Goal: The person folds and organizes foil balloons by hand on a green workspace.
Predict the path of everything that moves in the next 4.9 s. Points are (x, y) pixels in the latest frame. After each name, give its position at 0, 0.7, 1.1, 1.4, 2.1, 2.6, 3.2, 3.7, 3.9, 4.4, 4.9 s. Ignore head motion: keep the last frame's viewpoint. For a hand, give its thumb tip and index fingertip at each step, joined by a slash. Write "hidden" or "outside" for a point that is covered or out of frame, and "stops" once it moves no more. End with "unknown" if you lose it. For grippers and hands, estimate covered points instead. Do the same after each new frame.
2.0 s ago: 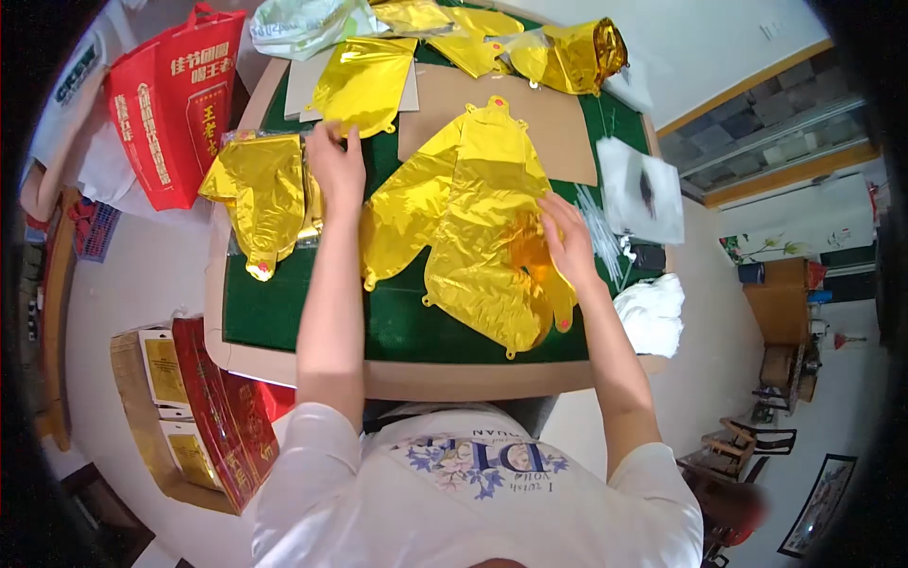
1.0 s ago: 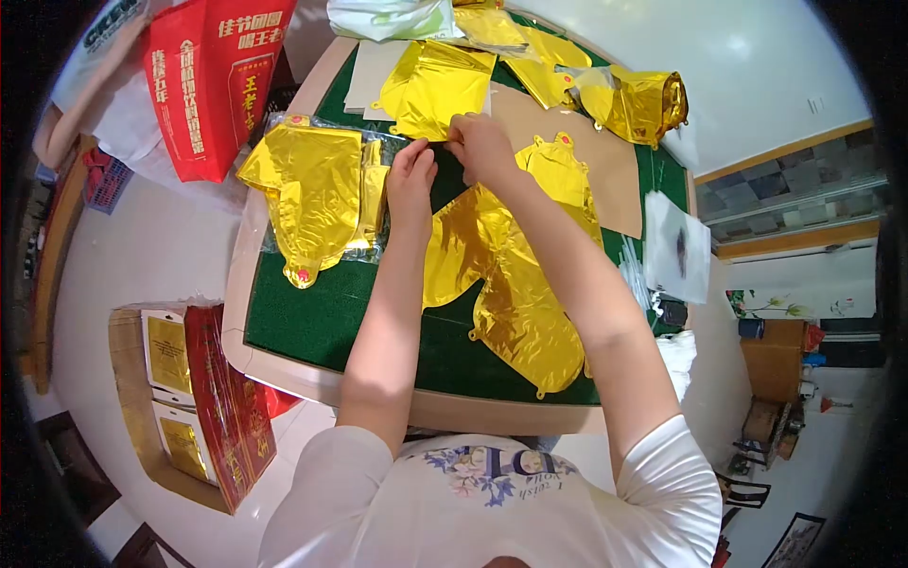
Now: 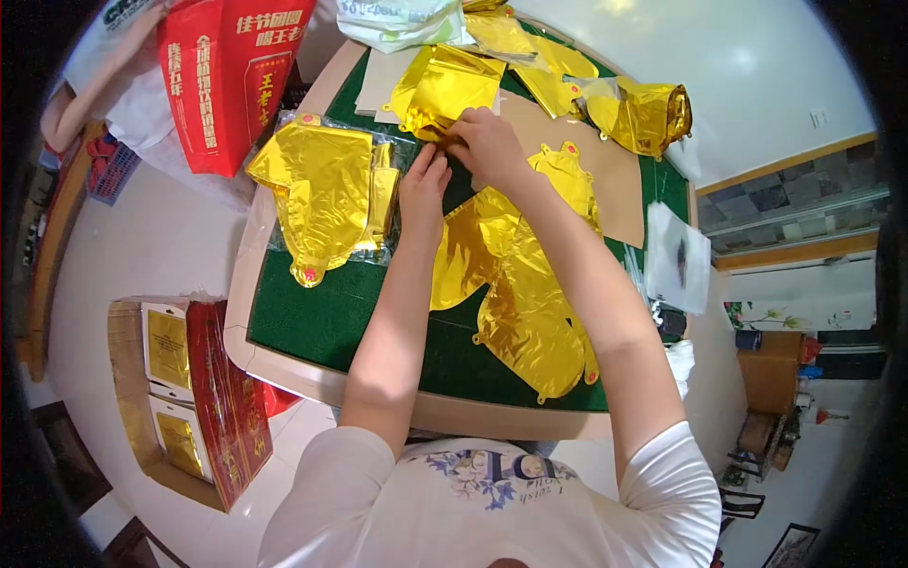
gold foil letter balloon: (445, 88) (504, 22) (513, 13) (493, 20) (446, 182) (427, 178) (425, 208) (457, 215) (452, 217) (428, 225) (419, 173)
gold foil letter balloon: hidden (440, 98) (440, 98) (440, 98) hidden hidden (451, 84) (442, 79) (430, 79) (457, 52) (439, 80)
left hand: (441, 158)/(433, 143) (434, 157)/(418, 149) (436, 155)/(421, 145) (432, 162)/(415, 154) (446, 165)/(447, 148) (379, 183)/(403, 159) (378, 187)/(400, 162) (455, 199)/(463, 191) (448, 202)/(456, 193) (384, 204)/(398, 180) (440, 204)/(448, 168)
right hand: (455, 144)/(452, 133) outside outside outside (506, 140)/(509, 125) (524, 83)/(522, 88) (482, 107)/(481, 103) (464, 110)/(455, 95) (474, 105)/(451, 95) (468, 55)/(496, 25) (515, 173)/(507, 157)

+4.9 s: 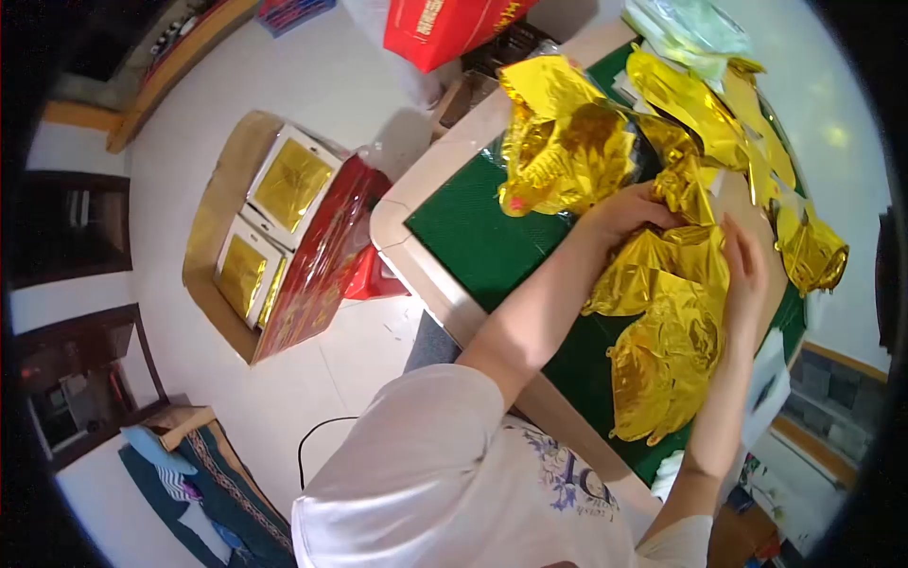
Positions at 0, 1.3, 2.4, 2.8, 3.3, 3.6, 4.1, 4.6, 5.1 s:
left hand: (675, 226)/(691, 199) (643, 346)/(667, 326) (405, 228)/(356, 208) (626, 243)/(622, 191) (621, 246)/(624, 195) (619, 243)/(620, 192) (621, 243)/(621, 191) (300, 181)/(281, 188) (643, 261)/(657, 234)

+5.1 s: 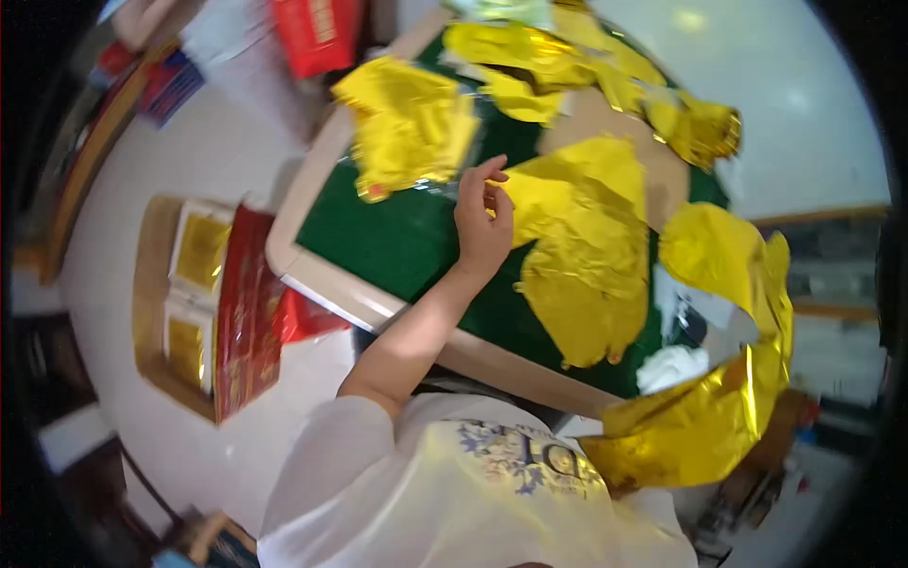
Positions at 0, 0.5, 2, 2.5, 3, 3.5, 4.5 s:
gold foil letter balloon: hidden (691, 338) (671, 395) (647, 268) (615, 258) (595, 252) (599, 243)
left hand: (500, 191)/(501, 161) (521, 203)/(535, 183) (593, 265)/(594, 179) (627, 279)/(631, 264) (626, 216)/(627, 200) (557, 227)/(572, 208) (570, 235)/(578, 215)

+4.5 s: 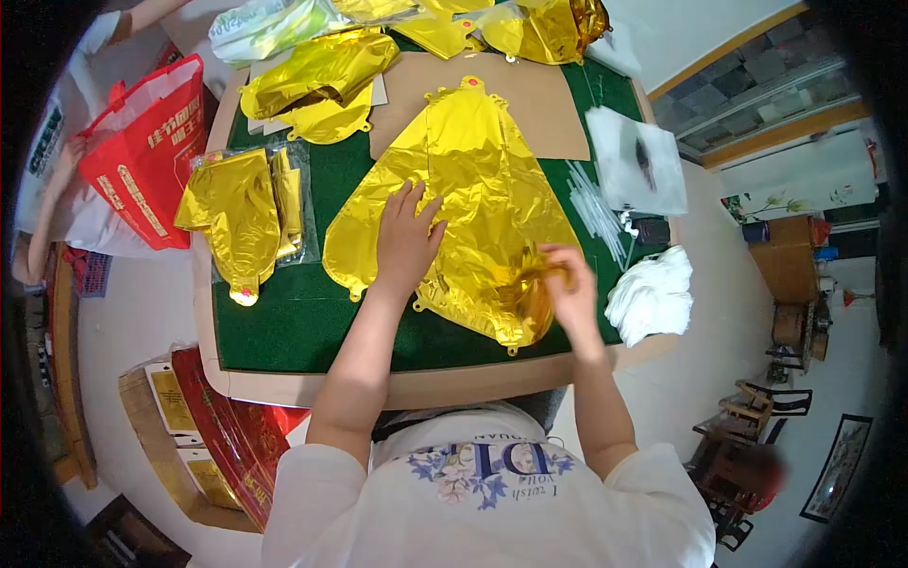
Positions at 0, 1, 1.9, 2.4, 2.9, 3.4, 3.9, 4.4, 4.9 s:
left hand: (442, 223)/(439, 198) (437, 218)/(431, 184) (432, 214)/(434, 186) (433, 216)/(435, 194) (436, 217)/(436, 191) (436, 219)/(436, 194) (437, 214)/(437, 195) (434, 215)/(434, 195) (428, 210)/(432, 191)
right hand: (549, 273)/(549, 264) (531, 278)/(518, 262) (535, 202)/(532, 188) (509, 154)/(515, 165) (512, 153)/(516, 161) (553, 216)/(547, 201) unknown

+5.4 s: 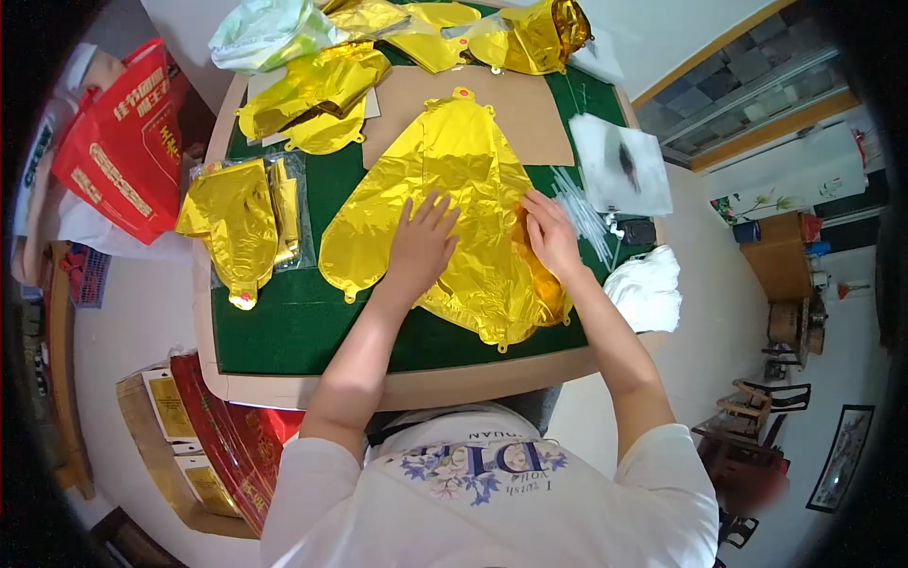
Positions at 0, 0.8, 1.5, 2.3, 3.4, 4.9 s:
left hand: (452, 235)/(454, 209) (463, 249)/(464, 221) (461, 247)/(465, 220) (412, 215)/(415, 191) (426, 221)/(431, 198) (427, 222)/(429, 220)

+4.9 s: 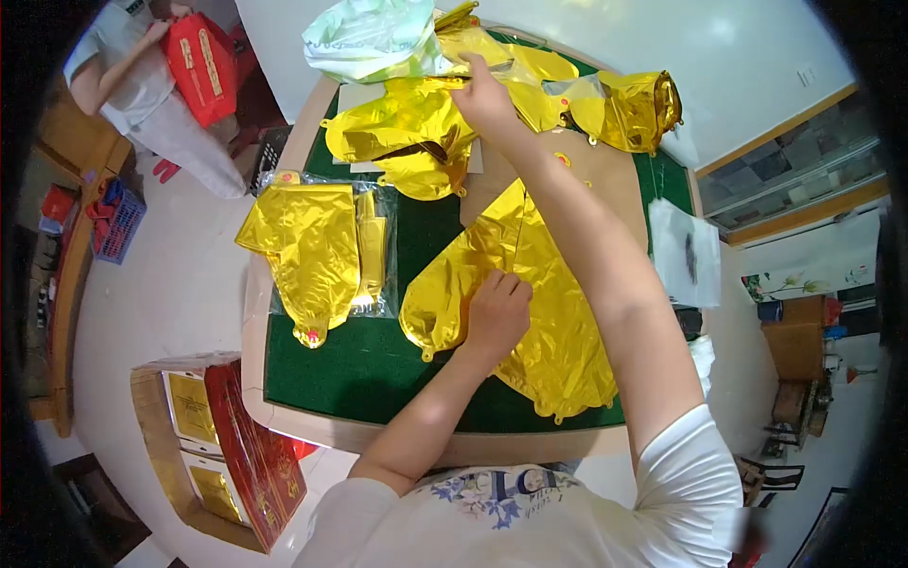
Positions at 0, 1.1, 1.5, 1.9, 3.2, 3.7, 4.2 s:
white and green plastic bag: (376, 40) (378, 34) (578, 43) (730, 173) (691, 171) stops
left hand: (520, 297)/(525, 296) (523, 299)/(524, 297) (519, 294)/(522, 293) (514, 289)/(518, 290) (509, 286)/(515, 287) (498, 284)/(504, 284) (496, 337)/(507, 320)
right hand: (452, 91)/(465, 56) outside (653, 21)/(656, 15) (765, 184)/(769, 188) (661, 272)/(682, 249) (631, 361)/(641, 345) (594, 364)/(599, 342)

